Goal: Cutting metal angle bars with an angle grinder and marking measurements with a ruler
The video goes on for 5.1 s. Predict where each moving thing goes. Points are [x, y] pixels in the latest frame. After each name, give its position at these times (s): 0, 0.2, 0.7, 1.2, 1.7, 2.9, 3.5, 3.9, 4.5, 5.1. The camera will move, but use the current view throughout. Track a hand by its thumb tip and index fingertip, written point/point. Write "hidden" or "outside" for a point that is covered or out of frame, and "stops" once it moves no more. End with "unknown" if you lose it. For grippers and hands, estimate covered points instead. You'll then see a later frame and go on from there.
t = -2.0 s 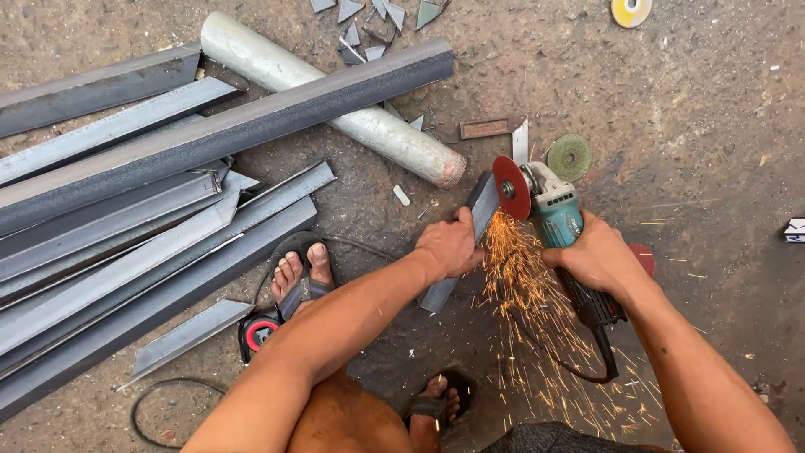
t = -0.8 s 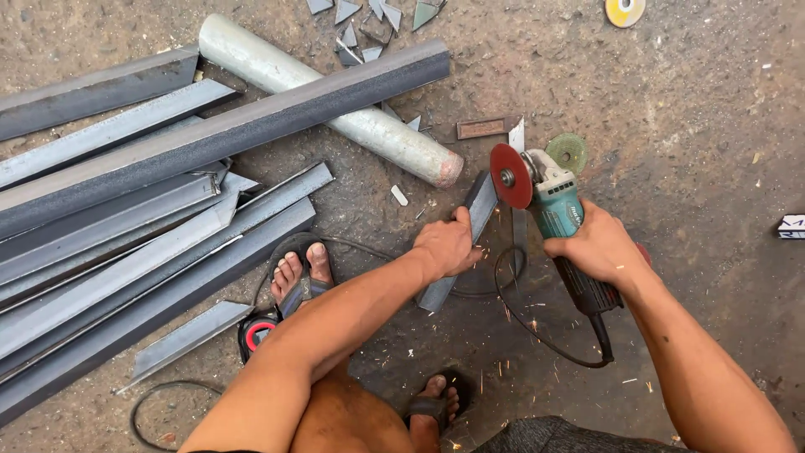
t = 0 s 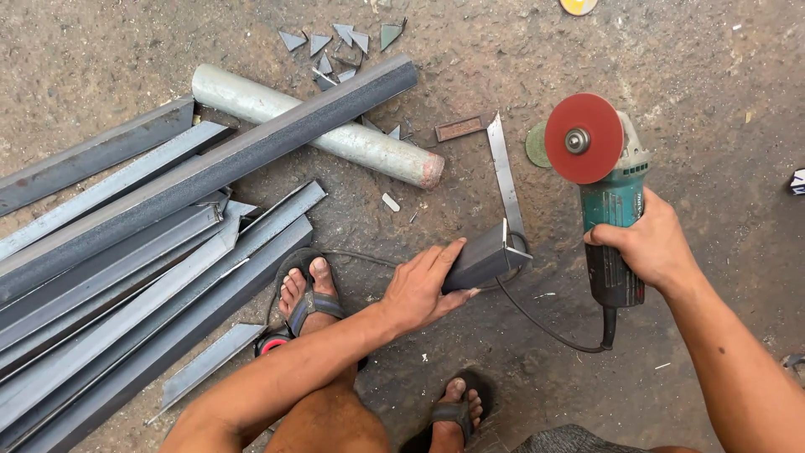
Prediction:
teal angle grinder with red disc: [611, 208] [609, 212] [558, 192] [519, 187] [513, 184] [504, 168] [495, 166] [506, 180] [501, 177] [499, 173]
short mitred steel angle bar: [470, 264] [461, 261] [423, 207] [424, 205] stops
left hand: [473, 294]/[460, 241] [465, 288]/[449, 240] [437, 222]/[415, 213] [449, 210]/[417, 208] [442, 220]/[419, 208] stops
right hand: [592, 238]/[613, 215] [589, 242]/[609, 220] [546, 224]/[566, 203] [513, 219]/[533, 197] [502, 220]/[522, 186] [494, 210]/[513, 169] [479, 211]/[502, 167] [491, 221]/[519, 182] [494, 214]/[511, 175] [489, 215]/[506, 174]

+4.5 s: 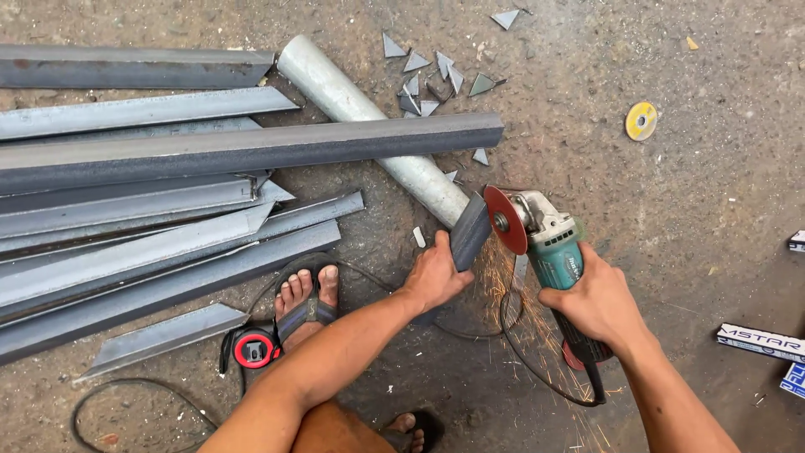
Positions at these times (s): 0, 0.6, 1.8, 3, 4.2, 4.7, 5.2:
teal angle grinder with red disc: [557, 266] [556, 261] [572, 253] [542, 257] [434, 213] [439, 207] [422, 214]
short mitred steel angle bar: [460, 249] [461, 247] [465, 246] [313, 123] [226, 133] [234, 133] [236, 134]
left hand: [472, 276]/[453, 254] [472, 276]/[452, 253] [476, 272]/[450, 252] [332, 147]/[323, 125] [273, 169]/[251, 129] [268, 163]/[254, 127] [272, 156]/[262, 129]
right hand: [542, 298]/[562, 265] [538, 297]/[558, 262] [548, 287]/[571, 261] [527, 286]/[546, 268] [429, 252]/[443, 220] [423, 245]/[439, 207] [413, 252]/[428, 220]

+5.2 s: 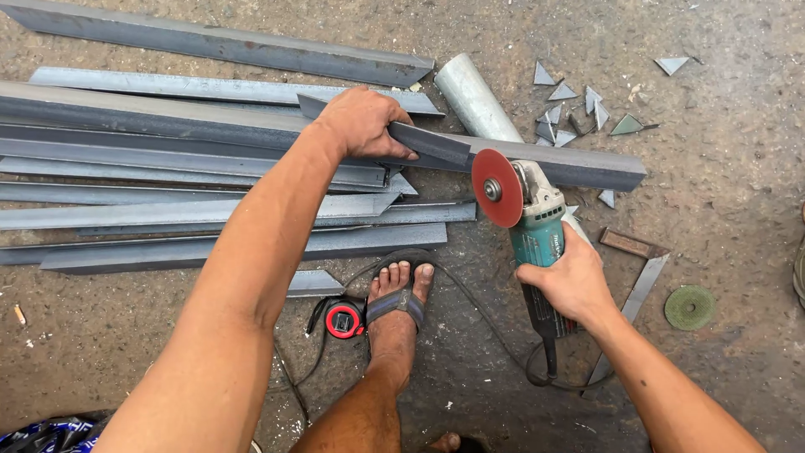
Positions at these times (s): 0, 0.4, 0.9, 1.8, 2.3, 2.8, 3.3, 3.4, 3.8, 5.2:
right hand: [520, 274]/[542, 248] [513, 274]/[537, 246] [519, 269]/[537, 247] [518, 265]/[536, 241] [519, 261]/[536, 240] [519, 259]/[539, 239] [519, 258]/[538, 235] [519, 258]/[538, 236] [519, 259]/[538, 237] [512, 263]/[536, 236]

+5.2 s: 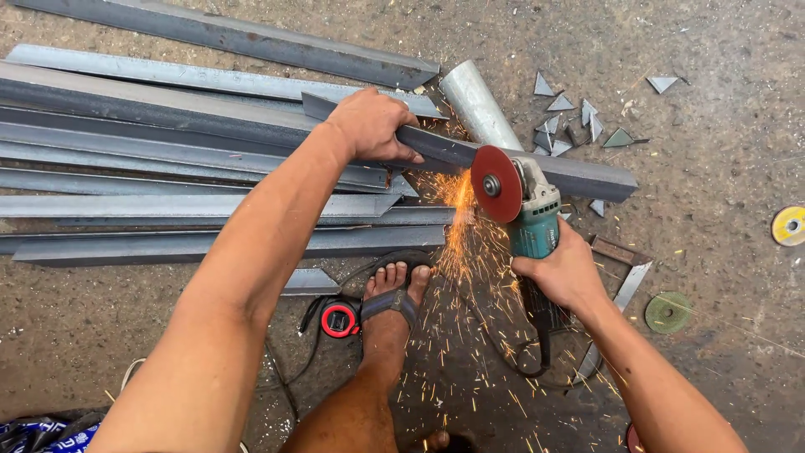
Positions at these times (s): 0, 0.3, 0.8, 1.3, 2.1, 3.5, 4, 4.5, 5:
teal angle grinder with red disc: [533, 233] [531, 235] [536, 231] [534, 233] [547, 243] [530, 239] [536, 239] [639, 294] [710, 355]
short mitred steel angle bar: [392, 130] [392, 130] [392, 130] [391, 130] [385, 128] [394, 132] [394, 130] [418, 181] [533, 216]
left hand: [419, 158]/[413, 132] [419, 160]/[416, 133] [421, 159]/[416, 132] [419, 157]/[417, 130] [420, 160]/[411, 122] [419, 162]/[409, 129] [418, 158]/[410, 126] [449, 191]/[459, 186] [576, 218]/[543, 211]
right hand: [511, 268]/[533, 242] [511, 268]/[532, 243] [513, 267]/[535, 241] [511, 265]/[534, 239] [526, 274]/[553, 249] [510, 273]/[535, 242] [518, 275]/[541, 244] [598, 308]/[626, 300] [673, 376]/[658, 368]

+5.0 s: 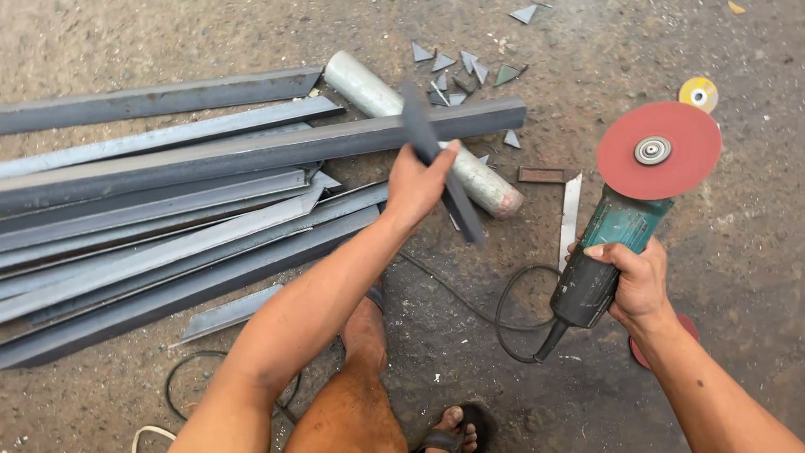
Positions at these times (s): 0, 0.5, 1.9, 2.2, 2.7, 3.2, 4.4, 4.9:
teal angle grinder with red disc: [621, 224] [635, 246] [646, 248] [652, 256] [641, 256] [637, 252] [637, 235] [637, 235]
short mitred steel angle bar: [439, 164] [434, 186] [434, 186] [434, 186] [448, 183] [439, 186] [443, 174] [439, 174]
try square ruler with brown handle: [570, 214] [570, 214] [570, 214] [570, 214] [570, 214] [570, 214] [568, 220] [647, 232]
left hand: [454, 144]/[437, 153] [513, 234]/[507, 241] [324, 331]/[317, 277] [397, 283]/[391, 248] [444, 196]/[435, 176] [445, 205]/[457, 168] [459, 204]/[468, 177] [580, 287]/[593, 237]
right hand: [598, 257]/[585, 256] [611, 274]/[603, 273] [636, 239]/[624, 246] [610, 255]/[619, 266] [617, 261]/[639, 279] [599, 274]/[634, 300] [555, 195]/[573, 174] [670, 203]/[678, 200]

